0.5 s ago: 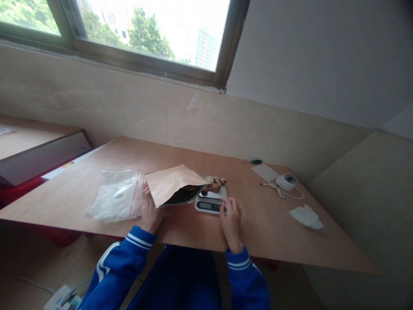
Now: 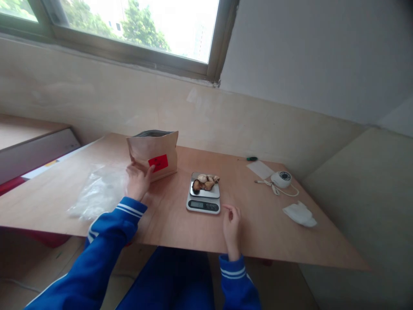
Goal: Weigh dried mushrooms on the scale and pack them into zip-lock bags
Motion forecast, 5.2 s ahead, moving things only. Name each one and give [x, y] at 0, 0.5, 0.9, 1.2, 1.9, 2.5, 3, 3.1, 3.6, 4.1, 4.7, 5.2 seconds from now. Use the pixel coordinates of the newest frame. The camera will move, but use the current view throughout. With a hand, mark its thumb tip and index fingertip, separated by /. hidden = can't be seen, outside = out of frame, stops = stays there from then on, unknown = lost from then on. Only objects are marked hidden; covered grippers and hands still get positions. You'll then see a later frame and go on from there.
brown paper pouch with red label: [159, 170] [156, 159] stops
clear zip-lock bag: hidden hidden [107, 191] [105, 193] [164, 204] [169, 198] [172, 193] [167, 191] [169, 194] [170, 195] stops
pale dried mushroom: [214, 179] [214, 179] [214, 179] [214, 179] [214, 179] [214, 179] [214, 179] [214, 179] [214, 179] [178, 183] hidden hidden
pale dried mushroom: [203, 178] [203, 178] [203, 178] [203, 178] [203, 178] [203, 178] [203, 178] [203, 178] [203, 178] [202, 178] [201, 178] [204, 169]
right hand: [228, 211]/[223, 208] [227, 211]/[222, 209] [227, 211]/[221, 209] [228, 212]/[222, 209] [181, 225]/[176, 223] [185, 212]/[190, 205] [220, 186]/[215, 176] [218, 185]/[213, 174] [217, 181]/[214, 177] [183, 186]/[180, 177] [202, 179]/[200, 172] [201, 170]/[204, 164]

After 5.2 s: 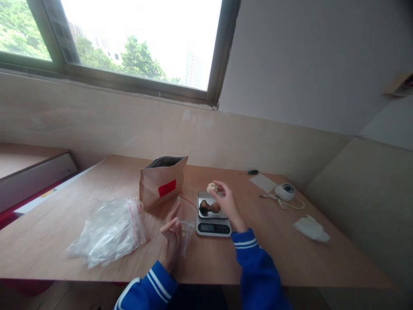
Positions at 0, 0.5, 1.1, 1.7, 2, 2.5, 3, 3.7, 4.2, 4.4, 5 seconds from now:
clear zip-lock bag: [183, 224] [183, 226] [183, 228] [184, 228] [186, 228] [182, 231] [178, 241] [188, 232] [193, 235] [199, 236] [201, 241]
dark-capped dried mushroom: [205, 208] [205, 206] [188, 208] [183, 228] [184, 228] [179, 232] [182, 234] [186, 238] [189, 242] [191, 244] [198, 247]
pale dried mushroom: [212, 188] [184, 217] [184, 217] [184, 217] [185, 218] [181, 220] hidden hidden hidden hidden hidden
brown dried mushroom: [215, 208] [215, 208] [215, 208] [217, 206] [206, 196] [188, 212] [182, 227] hidden hidden hidden hidden
left hand: [179, 224]/[176, 224] [177, 224]/[174, 224] [178, 225]/[174, 224] [176, 226]/[174, 225] [177, 227]/[175, 225] [171, 228]/[168, 228] [170, 240]/[167, 240] [170, 227]/[167, 216] [175, 220]/[178, 226] [186, 229]/[188, 229] [182, 226]/[185, 224]
right hand: [211, 190]/[212, 183] [203, 207]/[201, 197] [196, 207]/[187, 201] [218, 208]/[213, 200] [205, 199]/[208, 188] [203, 221]/[203, 211] [196, 221]/[182, 220] [203, 232]/[210, 209] [211, 232]/[212, 220] [212, 236]/[207, 229] [226, 237]/[217, 231]

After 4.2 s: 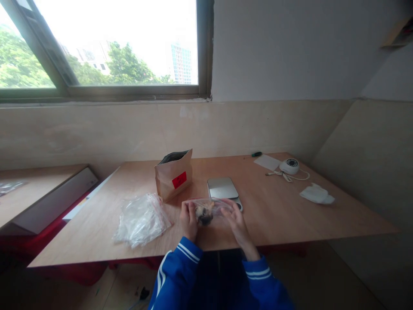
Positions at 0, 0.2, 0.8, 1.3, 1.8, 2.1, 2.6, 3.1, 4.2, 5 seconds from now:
clear zip-lock bag: [208, 213] [213, 213] [216, 217] [220, 216] [225, 215] [225, 213] [223, 219] [224, 219] [222, 221] [222, 222]
dark-capped dried mushroom: [206, 220] [208, 221] [214, 223] [220, 221] [223, 223] [225, 224] [229, 227] stops
left hand: [191, 203]/[194, 208] [202, 209]/[203, 210] [198, 207]/[200, 206] [203, 206]/[205, 205] [219, 210]/[223, 206] [220, 201]/[221, 200] [206, 206]/[208, 207] stops
right hand: [223, 208]/[223, 199] [224, 211]/[220, 207] [236, 210]/[229, 208] [241, 205]/[238, 203] [237, 208]/[234, 208] [240, 207]/[236, 207] [241, 207]/[237, 206] [243, 207]/[241, 207] [237, 208]/[235, 207] [239, 209]/[237, 208]

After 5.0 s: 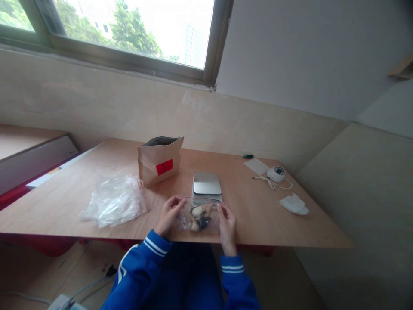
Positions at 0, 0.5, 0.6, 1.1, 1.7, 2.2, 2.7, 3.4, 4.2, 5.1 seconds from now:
clear zip-lock bag: [199, 216] [198, 216] [198, 217] [199, 216] [198, 218] [195, 218] [196, 220] [194, 223] [193, 227] [193, 229]
left hand: [186, 200]/[186, 201] [188, 201]/[187, 202] [189, 202]/[187, 202] [188, 202]/[190, 202] [188, 203]/[188, 205] [187, 207]/[188, 204] [185, 210]/[188, 210] [187, 221]/[191, 218] [189, 220]/[190, 218] [194, 226]/[199, 224]
right hand: [219, 206]/[217, 204] [216, 206]/[213, 204] [215, 206]/[212, 204] [216, 207]/[215, 206] [216, 208]/[215, 207] [208, 209]/[206, 206] [213, 212]/[210, 214] [207, 219]/[204, 212] [203, 220]/[200, 218] [204, 219]/[199, 222]

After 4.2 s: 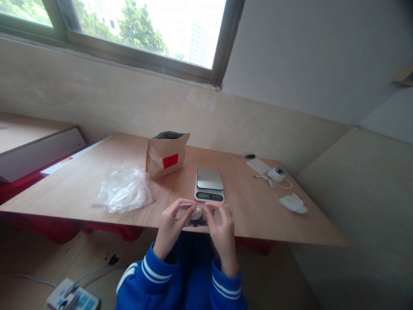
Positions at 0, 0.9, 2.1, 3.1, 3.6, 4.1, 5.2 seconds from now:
clear zip-lock bag: [197, 214] [198, 217] [197, 219] [193, 220] [194, 219] [193, 221] [189, 218]
left hand: [194, 208]/[195, 207] [199, 213]/[204, 212] [194, 212]/[195, 211] [193, 213]/[193, 212] [195, 213]/[195, 214] [192, 213]/[191, 212] [187, 211]/[185, 211]
right hand: [207, 209]/[205, 207] [209, 208]/[203, 211] [203, 210]/[201, 210] [200, 214]/[199, 213] [204, 210]/[201, 216] [199, 211]/[197, 213] [203, 213]/[199, 214]

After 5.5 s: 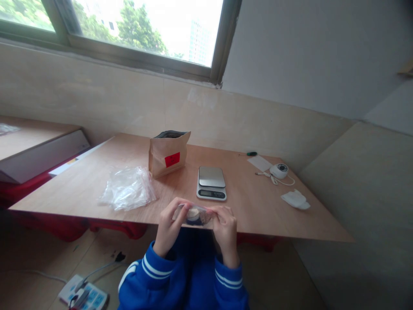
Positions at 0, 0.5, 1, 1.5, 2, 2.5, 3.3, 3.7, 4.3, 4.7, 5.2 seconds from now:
clear zip-lock bag: [196, 215] [191, 215] [194, 213] [195, 216] [189, 220] [187, 219] [184, 219] [187, 223] [188, 223] [183, 224] [183, 227]
left hand: [188, 206]/[191, 209] [176, 200]/[181, 206] [171, 196]/[175, 198] [175, 198]/[183, 198] [185, 208]/[188, 208] [184, 210]/[186, 211] [178, 203]/[186, 202] [184, 206]/[190, 202] [186, 208]/[192, 203] [183, 208]/[189, 202] [177, 203]/[183, 202]
right hand: [211, 209]/[204, 211] [209, 211]/[205, 214] [215, 207]/[209, 209] [217, 204]/[212, 202] [202, 211]/[199, 210] [206, 210]/[203, 208] [195, 215]/[190, 210] [197, 213]/[193, 215] [195, 215]/[192, 218] [187, 221]/[183, 212] [198, 218]/[193, 228]

